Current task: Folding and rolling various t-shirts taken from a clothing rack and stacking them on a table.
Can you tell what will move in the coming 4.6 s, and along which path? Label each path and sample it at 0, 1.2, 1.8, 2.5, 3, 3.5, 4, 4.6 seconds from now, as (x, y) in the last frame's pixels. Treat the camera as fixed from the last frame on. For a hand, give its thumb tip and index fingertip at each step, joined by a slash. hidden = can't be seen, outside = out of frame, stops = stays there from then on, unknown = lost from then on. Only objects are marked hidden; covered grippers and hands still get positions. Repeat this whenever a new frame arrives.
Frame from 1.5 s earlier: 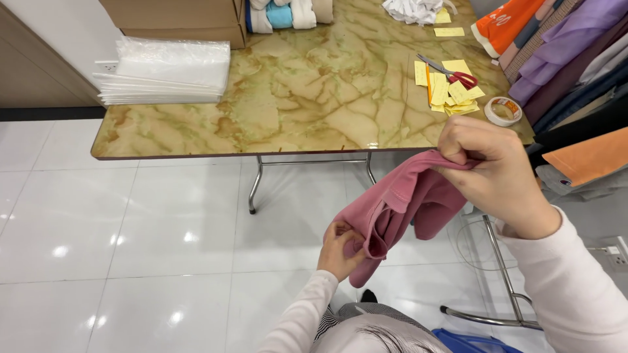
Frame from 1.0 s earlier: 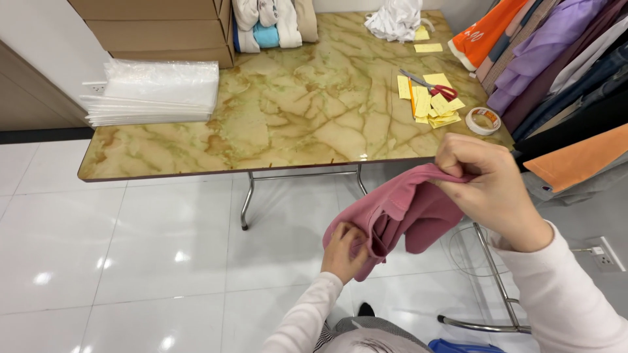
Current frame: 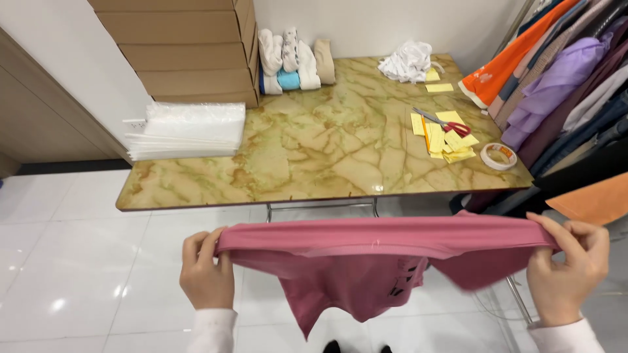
pink t-shirt: (373, 265) (353, 127) (342, 148) (340, 143) (342, 150) (333, 126) (349, 162) (349, 177)
left hand: (220, 247)/(226, 228) (238, 91)/(237, 96) (265, 116)/(259, 128) (237, 125)/(234, 134) (226, 126)/(220, 133) (301, 102)/(298, 108) (297, 134)/(289, 120) (316, 111)/(314, 108)
right hand: (552, 243)/(538, 210) (465, 75)/(460, 78) (399, 106)/(406, 115) (439, 115)/(443, 117) (433, 124)/(441, 119) (369, 120)/(372, 110) (445, 126)/(465, 132) (445, 112)/(452, 113)

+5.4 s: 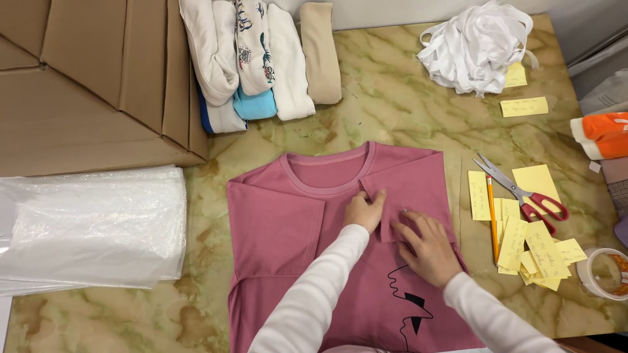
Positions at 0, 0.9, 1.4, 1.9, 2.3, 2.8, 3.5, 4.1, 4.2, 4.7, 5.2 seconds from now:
pink t-shirt: (343, 260) (352, 254) (351, 271) (354, 275) (355, 290) (356, 307) (360, 329) (352, 315) (352, 316) (356, 316) (356, 320)
left hand: (383, 193)/(371, 199) (246, 189)/(227, 187) (222, 228)/(227, 225) (249, 233)/(245, 225) (257, 260)/(242, 248) (251, 301)/(243, 291) (251, 337)/(245, 320) (238, 299)/(228, 279) (226, 291)/(227, 278) (249, 313)/(237, 285) (255, 329)/(234, 313)
right hand: (402, 246)/(395, 224) (424, 161)/(434, 149) (456, 205)/(446, 200) (438, 202)/(430, 198) (438, 236)/(440, 222) (445, 278)/(444, 267) (459, 315)/(455, 304) (441, 267)/(439, 256) (443, 261)/(441, 253) (442, 274)/(432, 248) (440, 291)/(447, 274)

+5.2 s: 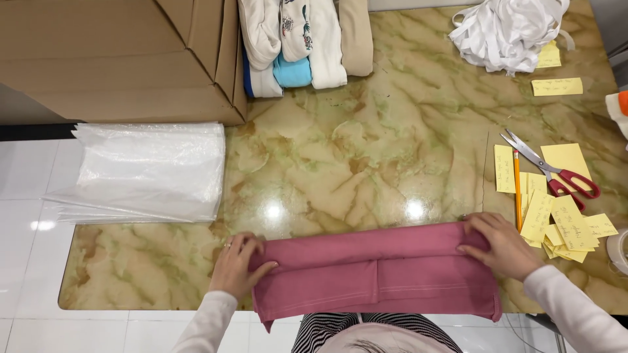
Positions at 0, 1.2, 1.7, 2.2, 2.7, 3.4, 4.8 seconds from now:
pink t-shirt: (373, 270) (372, 243) (371, 255) (432, 242) (443, 235) (333, 7) (326, 16)
left hand: (278, 267)/(260, 251) (285, 275)/(278, 252) (283, 281)/(275, 272) (494, 267)/(478, 257) (398, 267)/(409, 225) (345, 118)/(322, 85) (324, 218)/(324, 199)
right hand: (457, 252)/(466, 237) (464, 250)/(460, 232) (373, 268)/(369, 248) (406, 265)/(407, 259) (449, 235)/(449, 236) outside (545, 211)/(527, 194)

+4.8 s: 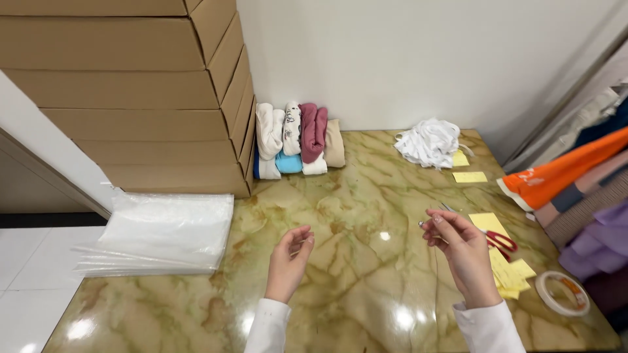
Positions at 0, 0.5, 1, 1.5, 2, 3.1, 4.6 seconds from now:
left hand: (311, 240)/(311, 230) outside outside outside outside outside outside
right hand: (437, 221)/(428, 214) outside outside outside outside outside outside

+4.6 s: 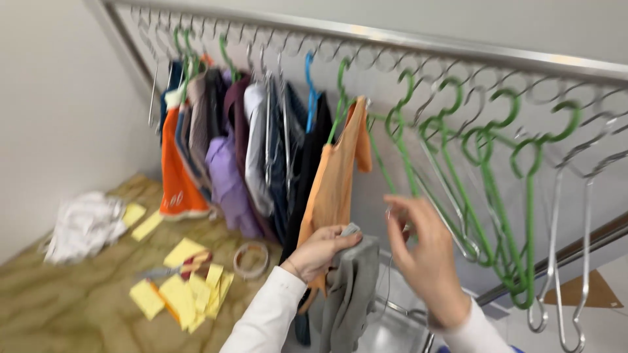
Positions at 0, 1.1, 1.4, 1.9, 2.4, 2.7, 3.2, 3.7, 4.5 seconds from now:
grey t-shirt: (351, 289) outside outside outside outside outside outside outside outside
left hand: (362, 236)/(359, 239) outside outside outside unknown
right hand: (391, 218)/(389, 198) outside outside outside outside outside outside (103, 267)/(94, 268) (100, 291)/(110, 281)

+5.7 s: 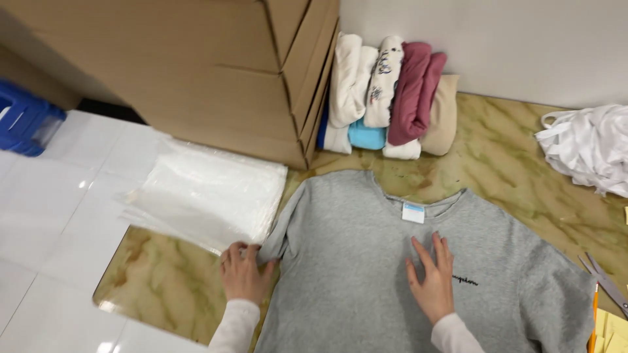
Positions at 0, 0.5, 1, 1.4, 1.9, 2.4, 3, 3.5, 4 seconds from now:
grey t-shirt: (392, 284) (385, 296) (389, 285) (404, 293) (414, 300) (417, 299) (398, 300) (410, 291) (398, 294)
left hand: (275, 261)/(258, 249) (230, 192)/(224, 196) (266, 198)/(266, 195) (339, 263)/(352, 247) (333, 224)/(329, 195) (348, 249)/(336, 218) (370, 253)/(365, 225) (482, 265)/(484, 284) (434, 272)/(429, 273)
right hand: (409, 262)/(413, 240) (416, 261)/(416, 243) (415, 262)/(415, 244) (417, 256)/(418, 238) (334, 296)/(330, 269) outside (555, 326)/outside (578, 323)/(582, 322) outside/(449, 331)

